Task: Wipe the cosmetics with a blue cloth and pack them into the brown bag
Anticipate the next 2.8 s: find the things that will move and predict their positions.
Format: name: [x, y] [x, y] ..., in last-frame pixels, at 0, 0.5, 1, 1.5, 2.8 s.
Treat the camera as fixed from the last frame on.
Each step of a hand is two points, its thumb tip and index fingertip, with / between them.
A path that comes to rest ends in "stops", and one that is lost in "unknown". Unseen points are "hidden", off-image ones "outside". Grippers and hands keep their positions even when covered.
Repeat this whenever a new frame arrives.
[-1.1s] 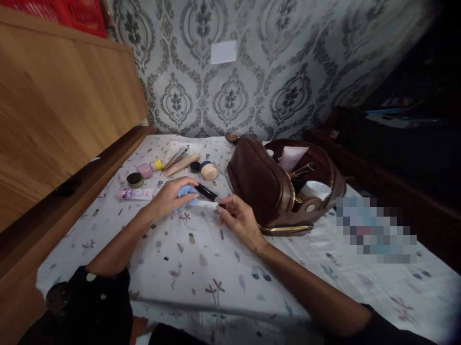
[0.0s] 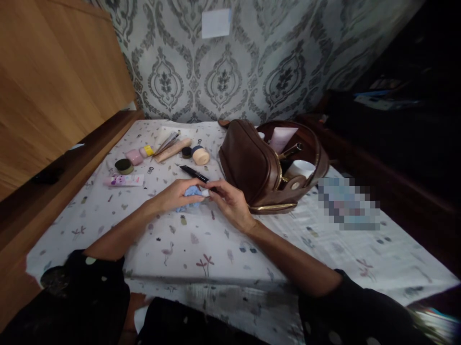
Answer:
blue cloth: [192, 193] [178, 195] [185, 199] [186, 197] [204, 214]
white tube with black cap: [204, 193] [202, 192] [205, 197] [215, 216] [236, 198]
left hand: [204, 198]/[207, 189] [193, 202]/[194, 198] [202, 200]/[199, 199] [203, 193]/[203, 196] [221, 200]/[222, 199]
right hand: [208, 192]/[205, 188] [214, 187]/[212, 182] [211, 188]/[212, 190] [200, 203]/[206, 206] [246, 189]/[244, 190]

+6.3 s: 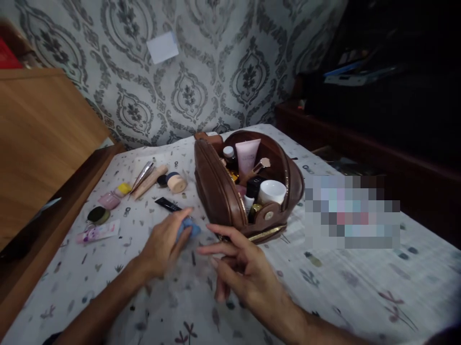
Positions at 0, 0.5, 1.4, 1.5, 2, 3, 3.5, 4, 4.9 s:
blue cloth: [187, 228] [175, 184] [175, 186] [173, 189] [165, 227] [163, 227] [162, 227] [160, 228] [211, 166]
beige jar with navy lid: [176, 182] [176, 182] [182, 183] [180, 185] [180, 216] [177, 239] [176, 244] [177, 243] [249, 165]
left hand: [187, 226]/[193, 207] [172, 181]/[178, 176] [185, 186]/[183, 175] [184, 187]/[181, 176] [180, 221]/[178, 202] [172, 209]/[175, 213] unknown
right hand: [206, 257]/[201, 229] [178, 253]/[165, 248] [181, 248]/[170, 242] [181, 248]/[171, 240] [180, 242]/[184, 206] [165, 271]/[170, 226] [166, 270]/[166, 227] [169, 261]/[164, 231] [246, 187]/[253, 139]

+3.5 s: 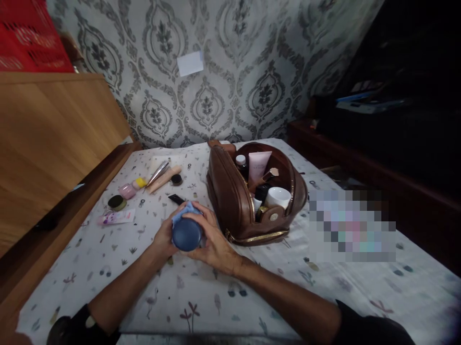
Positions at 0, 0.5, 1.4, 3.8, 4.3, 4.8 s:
blue cloth: [179, 217] [178, 217] [232, 167] [192, 202] [219, 192] [161, 196]
beige jar with navy lid: [187, 234] [190, 232] [269, 169] [235, 180] [235, 180] hidden
right hand: [179, 253]/[181, 217] [184, 244]/[183, 218] [262, 184]/[270, 149] unknown

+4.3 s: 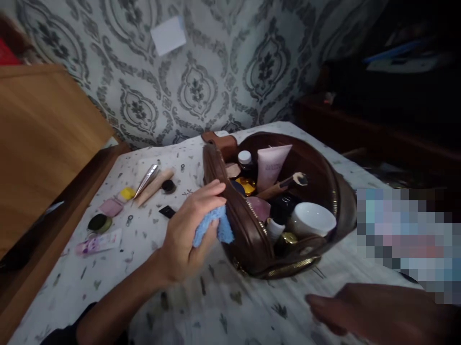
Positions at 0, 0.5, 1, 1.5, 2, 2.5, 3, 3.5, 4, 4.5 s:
blue cloth: [215, 225] [148, 213] [138, 231] [125, 253] [143, 263] [148, 245] [159, 245] [159, 244] hidden hidden
metallic rose-gold tube: [146, 180] [146, 180] [145, 178] [164, 226] [168, 263] [155, 308] [155, 295] [156, 281] [136, 264] [136, 264]
left hand: [214, 220]/[230, 202] [147, 210]/[152, 202] [133, 196]/[136, 193] [136, 235]/[140, 227] [151, 247]/[159, 228] [156, 228]/[160, 232] [159, 231]/[171, 221] [161, 232]/[171, 223] [105, 239]/[118, 233] [103, 245]/[116, 240]

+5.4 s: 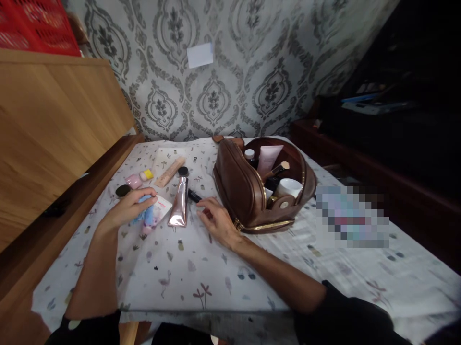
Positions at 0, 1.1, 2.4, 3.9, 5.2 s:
blue cloth: [146, 210] [176, 207] [185, 219] [178, 217] [180, 218]
pink and white tube: [155, 216] [191, 218] [199, 220] [196, 212] [202, 214]
left hand: [160, 199]/[156, 202] [178, 191]/[179, 196] [197, 206]/[200, 199] [191, 205]/[186, 203] [194, 207]/[189, 205]
right hand: [199, 213]/[195, 209] [188, 238]/[183, 223] [196, 218]/[198, 191] [195, 209]/[191, 219] [191, 225]/[202, 214]

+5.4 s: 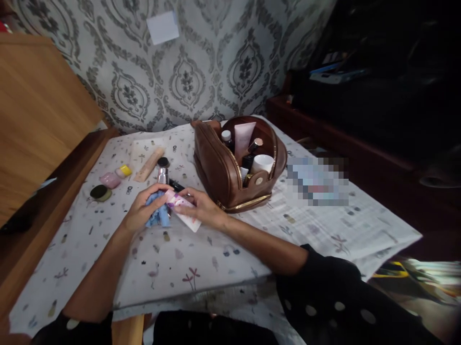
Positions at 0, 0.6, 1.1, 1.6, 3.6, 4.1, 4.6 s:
pink and white tube: [183, 210] [184, 208] [183, 208] [185, 214] [234, 146] [225, 150] [227, 157]
right hand: [172, 210]/[178, 201] [171, 215]/[177, 203] [174, 213]/[177, 206] [168, 220]/[182, 215] [231, 150]/[230, 146] [232, 158]/[228, 160] [234, 159]/[231, 159]

